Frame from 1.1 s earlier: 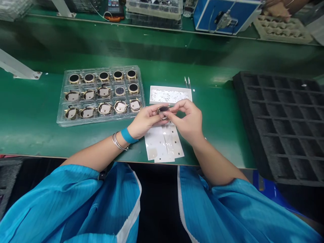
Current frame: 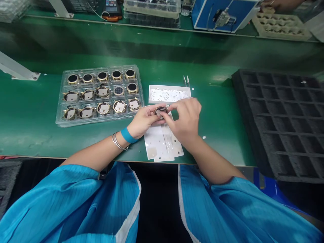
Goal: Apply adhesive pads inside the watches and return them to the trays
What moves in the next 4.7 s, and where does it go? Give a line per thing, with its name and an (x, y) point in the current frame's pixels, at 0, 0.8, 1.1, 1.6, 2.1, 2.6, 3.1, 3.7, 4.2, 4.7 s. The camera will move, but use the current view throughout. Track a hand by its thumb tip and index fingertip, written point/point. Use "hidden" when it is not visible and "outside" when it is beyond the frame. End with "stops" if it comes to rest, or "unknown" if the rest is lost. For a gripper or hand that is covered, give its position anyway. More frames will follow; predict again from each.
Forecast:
round gold watch case: (162, 113) (158, 117) (160, 116) (115, 89) (116, 90) stops
round gold watch case: (132, 87) (132, 87) (132, 87) (132, 87) (141, 96) (150, 106) (159, 117) (161, 118) (162, 119) (161, 121)
gray adhesive pad: (161, 114) (158, 118) (141, 107) (115, 90) (116, 91) stops
gray adhesive pad: (152, 152) (152, 152) (152, 152) (152, 152) hidden hidden hidden hidden hidden (170, 151)
white backing sheet with dots: (155, 142) (155, 142) (155, 142) (155, 142) (151, 135) (153, 131) (155, 135) (155, 135) (155, 136) (160, 138)
left hand: (165, 116)/(168, 106) (163, 114)/(166, 113) (163, 116)/(167, 113) (117, 88)/(118, 83) (135, 94)/(132, 79) (135, 91)/(135, 82) (158, 116)/(161, 114) (162, 122)/(165, 115) (163, 114)/(165, 117) (165, 115)/(168, 116)
right hand: (164, 110)/(170, 111) (165, 114)/(164, 102) (160, 120)/(157, 104) (168, 108)/(175, 90) (160, 137)/(156, 133) (159, 149)/(156, 146) (160, 148)/(157, 145) (160, 147)/(159, 147) (160, 144)/(159, 146) (175, 144)/(177, 146)

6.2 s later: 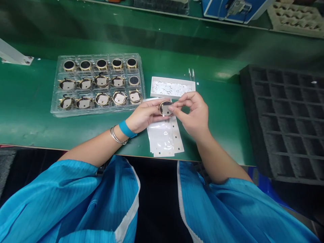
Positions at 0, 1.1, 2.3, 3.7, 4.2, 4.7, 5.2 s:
round gold watch case: (166, 109) (166, 109) (164, 113) (164, 110) (148, 98) (131, 85) (131, 85)
gray adhesive pad: (167, 111) (166, 110) hidden (164, 110) (148, 98) (131, 85) (131, 85)
white backing sheet with dots: (161, 132) (161, 132) (161, 132) (161, 132) (161, 132) (156, 130) (229, 135)
sheets of gray adhesive pads: (177, 136) (177, 136) (177, 136) (177, 136) (177, 136) (177, 136) (162, 130)
left hand: (163, 113)/(171, 101) (170, 112)/(171, 101) (166, 110)/(168, 107) (163, 108)/(168, 100) (130, 73)/(131, 73) (161, 138)/(160, 121) (186, 154)/(192, 127)
right hand: (168, 107)/(179, 102) (169, 107)/(176, 107) (164, 115)/(167, 104) (186, 98)/(192, 89) (191, 95)/(196, 85) (192, 96)/(192, 93) (222, 125)/(220, 112)

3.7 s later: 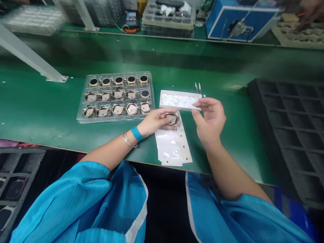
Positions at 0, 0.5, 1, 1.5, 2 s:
round gold watch case: (172, 119) (158, 108) (143, 97) (143, 97) hidden
gray adhesive pad: (172, 120) (158, 109) (143, 97) (143, 97) hidden
white backing sheet with dots: (168, 139) (168, 139) (164, 138) (237, 147) hidden
sheets of gray adhesive pads: (183, 144) (183, 144) (183, 144) (170, 136) (172, 137)
left hand: (171, 118)/(176, 111) (142, 87)/(143, 87) (168, 146)/(168, 130) (194, 163)/(199, 137) (163, 121)/(164, 103)
right hand: (193, 110)/(198, 102) (198, 107)/(202, 98) (198, 108)/(198, 105) (229, 136)/(227, 124) (211, 99)/(209, 95)

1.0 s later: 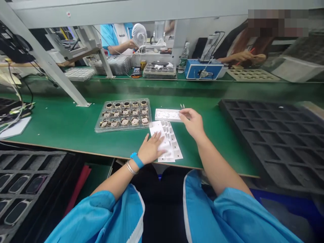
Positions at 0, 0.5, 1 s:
white backing sheet with dots: (159, 137) (203, 134) hidden
sheets of gray adhesive pads: (172, 140) (163, 137) (166, 142)
left hand: (164, 148)/(163, 136) (183, 157)/(184, 136) (159, 129)/(159, 116)
right hand: (179, 115)/(180, 114) (202, 131)/(202, 126) (191, 113)/(190, 111)

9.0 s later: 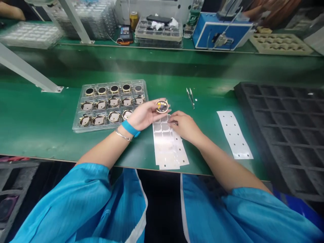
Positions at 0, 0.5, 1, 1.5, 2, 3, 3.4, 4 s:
round gold watch case: (162, 107) (160, 113) (161, 114) (161, 114) (159, 112) (168, 120) (171, 122) (171, 123)
left hand: (159, 105)/(165, 98) (160, 118)/(161, 107) (163, 121)/(162, 110) (166, 117)/(160, 108) (164, 114)/(157, 103) (165, 116)/(171, 111) (173, 125)/(177, 114) (176, 124)/(177, 115)
right hand: (170, 123)/(166, 124) (169, 124)/(167, 124) (168, 124)/(167, 124) (170, 129)/(169, 133) (170, 140)/(160, 132) (172, 121)/(174, 114) (175, 121)/(178, 115) (175, 122)/(178, 117)

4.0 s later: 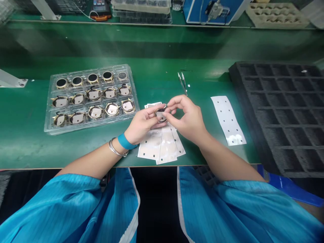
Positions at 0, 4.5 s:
left hand: (167, 117)/(168, 105) (154, 109)/(161, 102)
right hand: (166, 114)/(168, 107) (229, 100)/(224, 98)

